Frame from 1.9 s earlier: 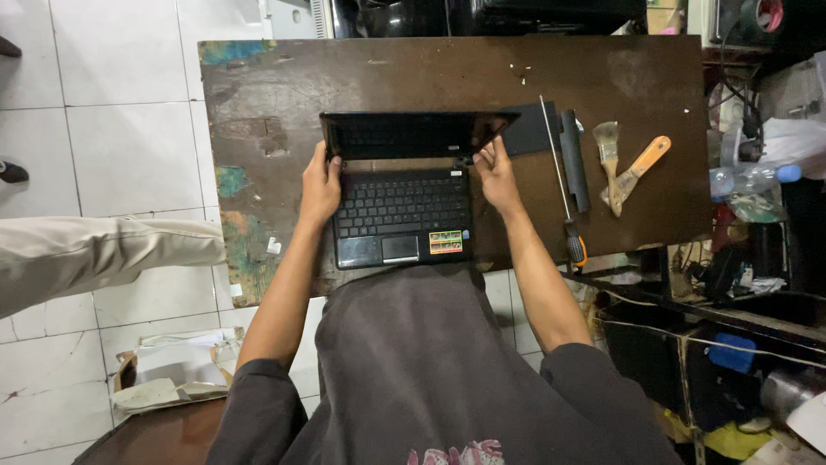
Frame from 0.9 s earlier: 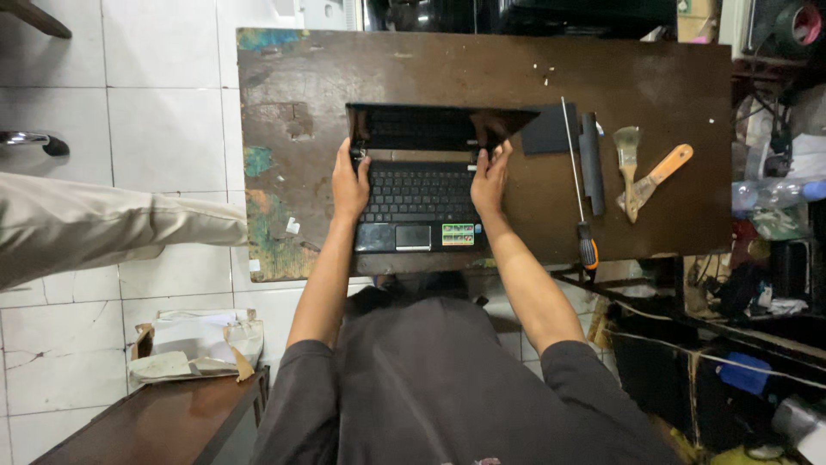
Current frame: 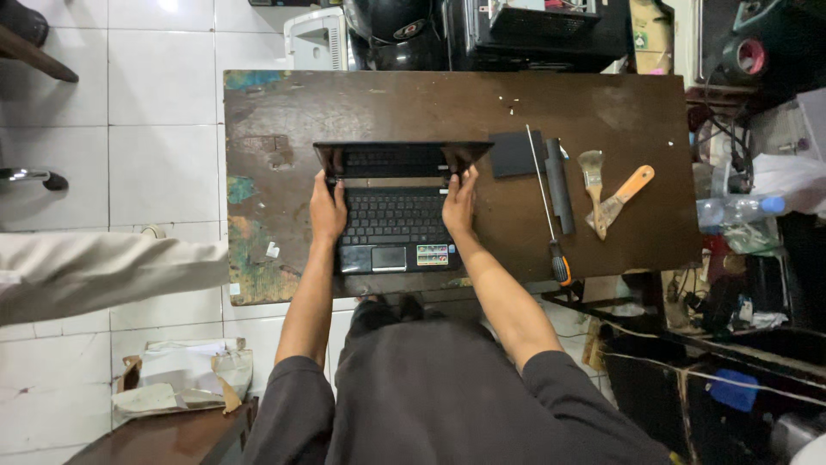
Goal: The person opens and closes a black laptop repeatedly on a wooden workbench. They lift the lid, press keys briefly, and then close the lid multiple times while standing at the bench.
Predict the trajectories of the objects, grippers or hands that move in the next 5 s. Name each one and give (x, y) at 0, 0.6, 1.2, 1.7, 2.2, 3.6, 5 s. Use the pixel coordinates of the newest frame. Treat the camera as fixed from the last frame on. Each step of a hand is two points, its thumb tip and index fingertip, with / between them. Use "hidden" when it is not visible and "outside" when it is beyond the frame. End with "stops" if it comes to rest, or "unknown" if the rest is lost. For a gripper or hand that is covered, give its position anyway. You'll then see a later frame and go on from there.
small black laptop: (395, 208) (395, 206) (400, 179) (400, 177) (401, 179) (401, 177) (402, 189)
right hand: (455, 178)/(469, 165) (452, 177)/(467, 163) (455, 152)/(467, 134) (456, 154)/(465, 140) (459, 156)/(467, 142) (459, 158)/(467, 143) (464, 161)/(471, 146)

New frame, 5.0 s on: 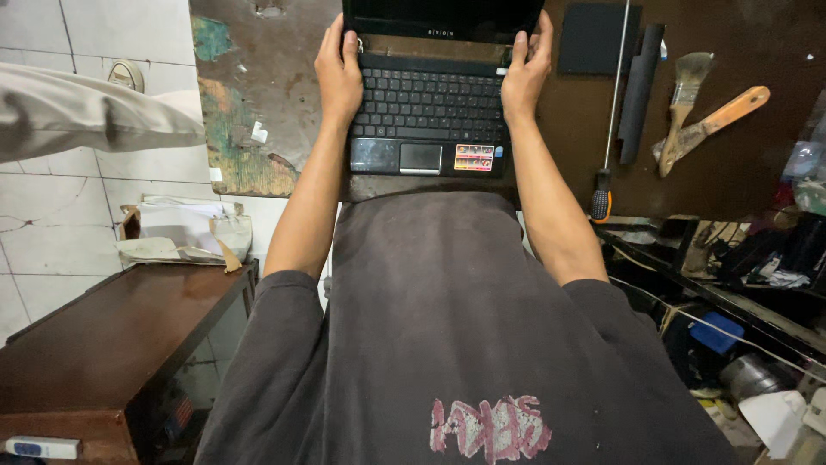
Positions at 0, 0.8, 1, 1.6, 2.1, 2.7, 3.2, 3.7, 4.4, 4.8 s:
small black laptop: (431, 67) (432, 64) (432, 62) (435, 49) stops
right hand: (525, 35)/(541, 12) (525, 33)/(541, 10) (524, 32)/(541, 9) (523, 33)/(541, 10) (522, 37)/(545, 15) (529, 8)/(538, 2) (528, 2)/outside stops

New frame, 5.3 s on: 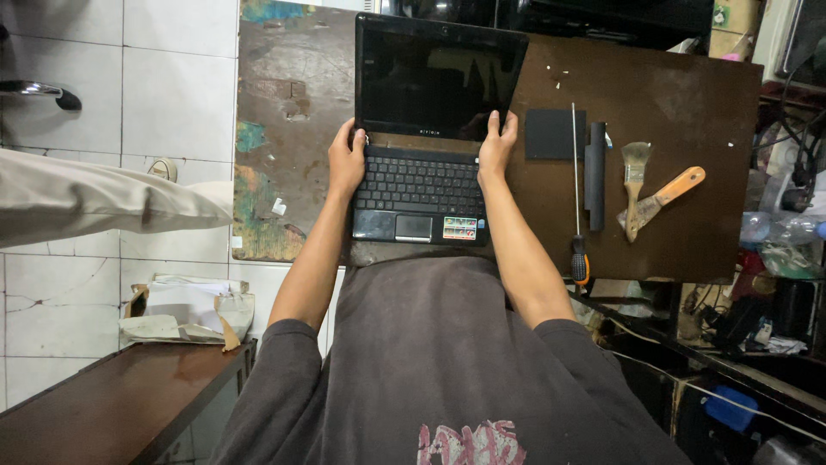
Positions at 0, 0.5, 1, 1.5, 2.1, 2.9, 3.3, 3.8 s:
small black laptop: (425, 139) (425, 140) (426, 161) (425, 190) (420, 201) (423, 200) (424, 202) (431, 223)
left hand: (361, 130)/(360, 116) (361, 129)/(359, 115) (328, 119)/(355, 109) (349, 167)/(348, 146) (361, 206)/(350, 180) (363, 191)/(344, 176) (372, 162)/(350, 162) (372, 224)/(350, 201)
right hand: (496, 111)/(499, 107) (499, 111)/(501, 109) (536, 132)/(513, 106) (504, 149)/(487, 154) (481, 180)/(477, 156) (487, 187)/(506, 166) (491, 174)/(508, 161) (505, 230)/(518, 200)

